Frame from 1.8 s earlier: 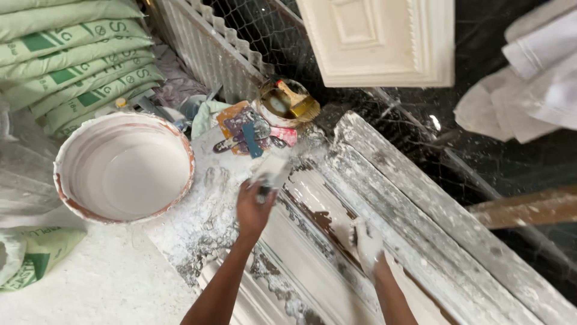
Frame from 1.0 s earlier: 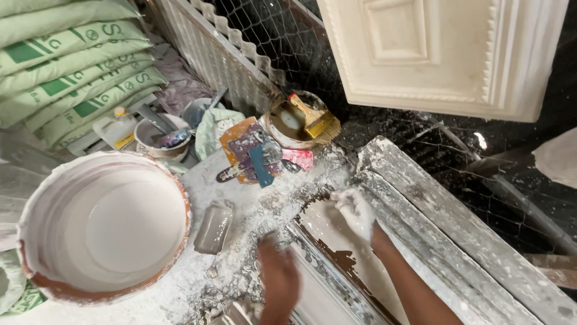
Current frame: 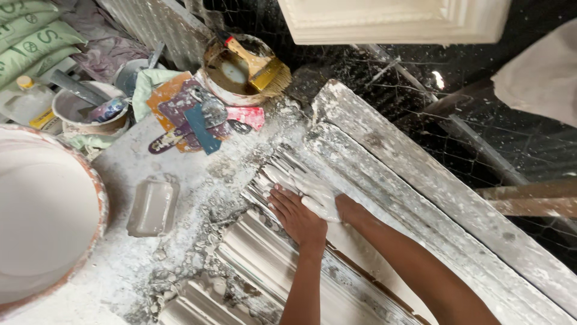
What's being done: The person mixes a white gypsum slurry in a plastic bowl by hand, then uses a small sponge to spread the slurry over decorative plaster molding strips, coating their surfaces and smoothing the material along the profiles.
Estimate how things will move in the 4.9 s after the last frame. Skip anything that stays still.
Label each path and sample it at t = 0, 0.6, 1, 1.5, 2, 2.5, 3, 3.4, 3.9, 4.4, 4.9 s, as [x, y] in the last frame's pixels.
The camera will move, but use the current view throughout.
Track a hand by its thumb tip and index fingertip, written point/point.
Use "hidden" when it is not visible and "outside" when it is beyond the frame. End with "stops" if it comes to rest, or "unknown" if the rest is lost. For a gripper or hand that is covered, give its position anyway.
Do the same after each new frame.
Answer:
left hand: [315, 196]/[278, 185] [387, 268]/[361, 255] outside/[446, 324] outside outside outside outside outside outside outside outside
right hand: [303, 199]/[292, 179] [390, 269]/[377, 247] outside/[465, 318] outside outside outside outside outside outside outside outside/[463, 316]

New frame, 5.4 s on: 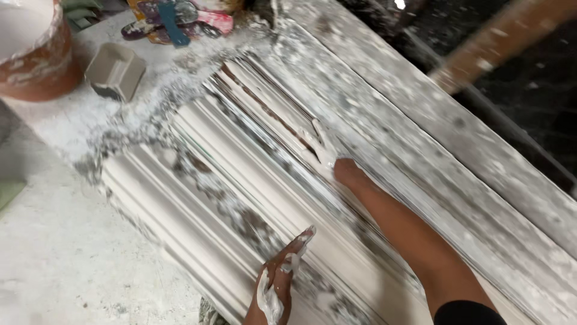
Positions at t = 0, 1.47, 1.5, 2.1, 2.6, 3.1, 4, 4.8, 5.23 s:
small rectangular plastic scoop with black handle: [115, 72] [115, 72] [115, 72] [143, 100] [154, 47] [20, 48] [70, 63] [172, 36] [242, 78]
left hand: [286, 252]/[299, 242] [152, 134]/[174, 133] [150, 129]/[174, 128] [130, 109]/[135, 109] [120, 62]/[133, 62] [29, 54]/[9, 31] [43, 61]/[52, 60] [130, 28]/[153, 28] [217, 69]/[225, 72]
right hand: [330, 166]/[334, 161] [286, 54]/[282, 70] [288, 55]/[284, 71] [333, 98]/[319, 112] [342, 126]/[335, 130] [254, 115]/[247, 116] [243, 126]/[238, 123] [299, 168]/[293, 164] [343, 206]/[338, 201]

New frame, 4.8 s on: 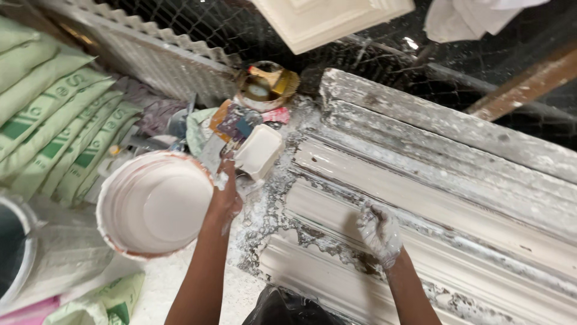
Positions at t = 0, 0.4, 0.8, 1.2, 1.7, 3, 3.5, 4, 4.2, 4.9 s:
small rectangular plastic scoop with black handle: [259, 151] [300, 149] [295, 151] [297, 150] [331, 159] outside outside outside outside outside
left hand: [231, 159]/[240, 148] [280, 149]/[282, 146] [278, 153]/[274, 148] [283, 151]/[282, 145] [314, 153]/[310, 151] outside outside outside outside outside
right hand: [376, 206]/[370, 205] [420, 223]/[415, 221] [419, 221]/[415, 220] [418, 220]/[413, 218] [441, 243]/[437, 240] outside outside outside outside outside

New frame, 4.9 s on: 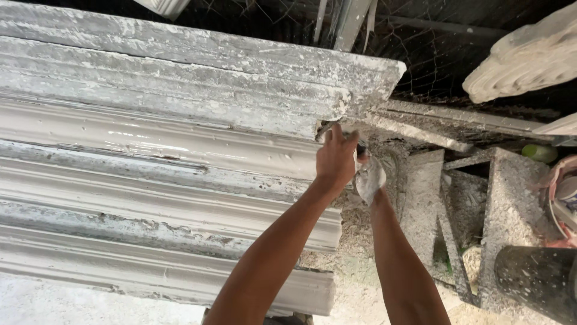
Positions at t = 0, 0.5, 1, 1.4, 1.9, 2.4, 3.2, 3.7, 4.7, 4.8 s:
small rectangular plastic scoop with black handle: [355, 146] [266, 139] [45, 131] outside outside outside outside outside outside hidden
left hand: [360, 153]/[356, 136] [287, 143]/[275, 124] [99, 131]/[85, 118] outside outside outside outside outside outside outside
right hand: [367, 151]/[356, 149] [389, 149]/[377, 153] [245, 105]/[239, 118] [64, 75]/[58, 91] outside outside outside outside outside outside

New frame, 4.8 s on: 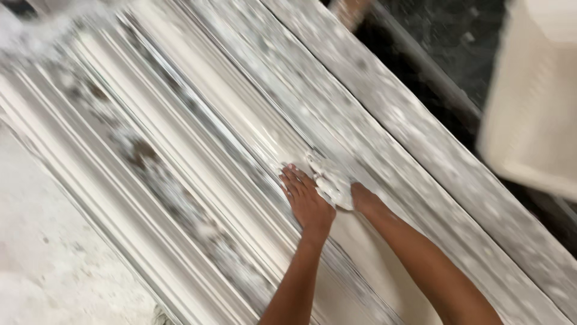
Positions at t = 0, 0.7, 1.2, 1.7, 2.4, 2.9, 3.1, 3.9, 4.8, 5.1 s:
long plaster-coated molding strip: [275, 144] [275, 144] [275, 144] [275, 144] [275, 144] [275, 144] [275, 144] [275, 144] outside outside
left hand: [326, 192]/[298, 171] outside outside outside outside outside outside outside outside outside
right hand: [319, 185]/[313, 159] outside outside outside outside outside outside outside outside outside

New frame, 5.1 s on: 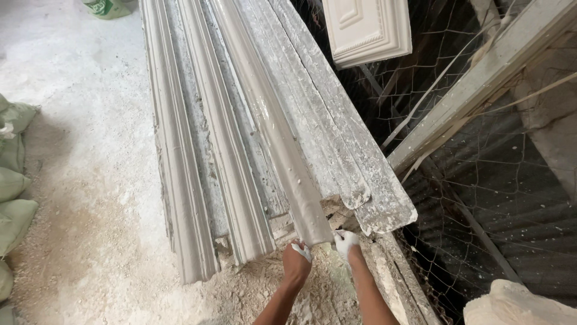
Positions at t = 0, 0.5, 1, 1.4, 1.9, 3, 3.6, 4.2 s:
left hand: [304, 243]/[304, 249] [301, 242]/[301, 246] [300, 241]/[301, 243] [294, 261]/[294, 260] outside outside outside unknown
right hand: [329, 226]/[326, 227] [328, 226]/[328, 228] [331, 224]/[333, 226] [342, 249]/[333, 257] outside outside outside unknown

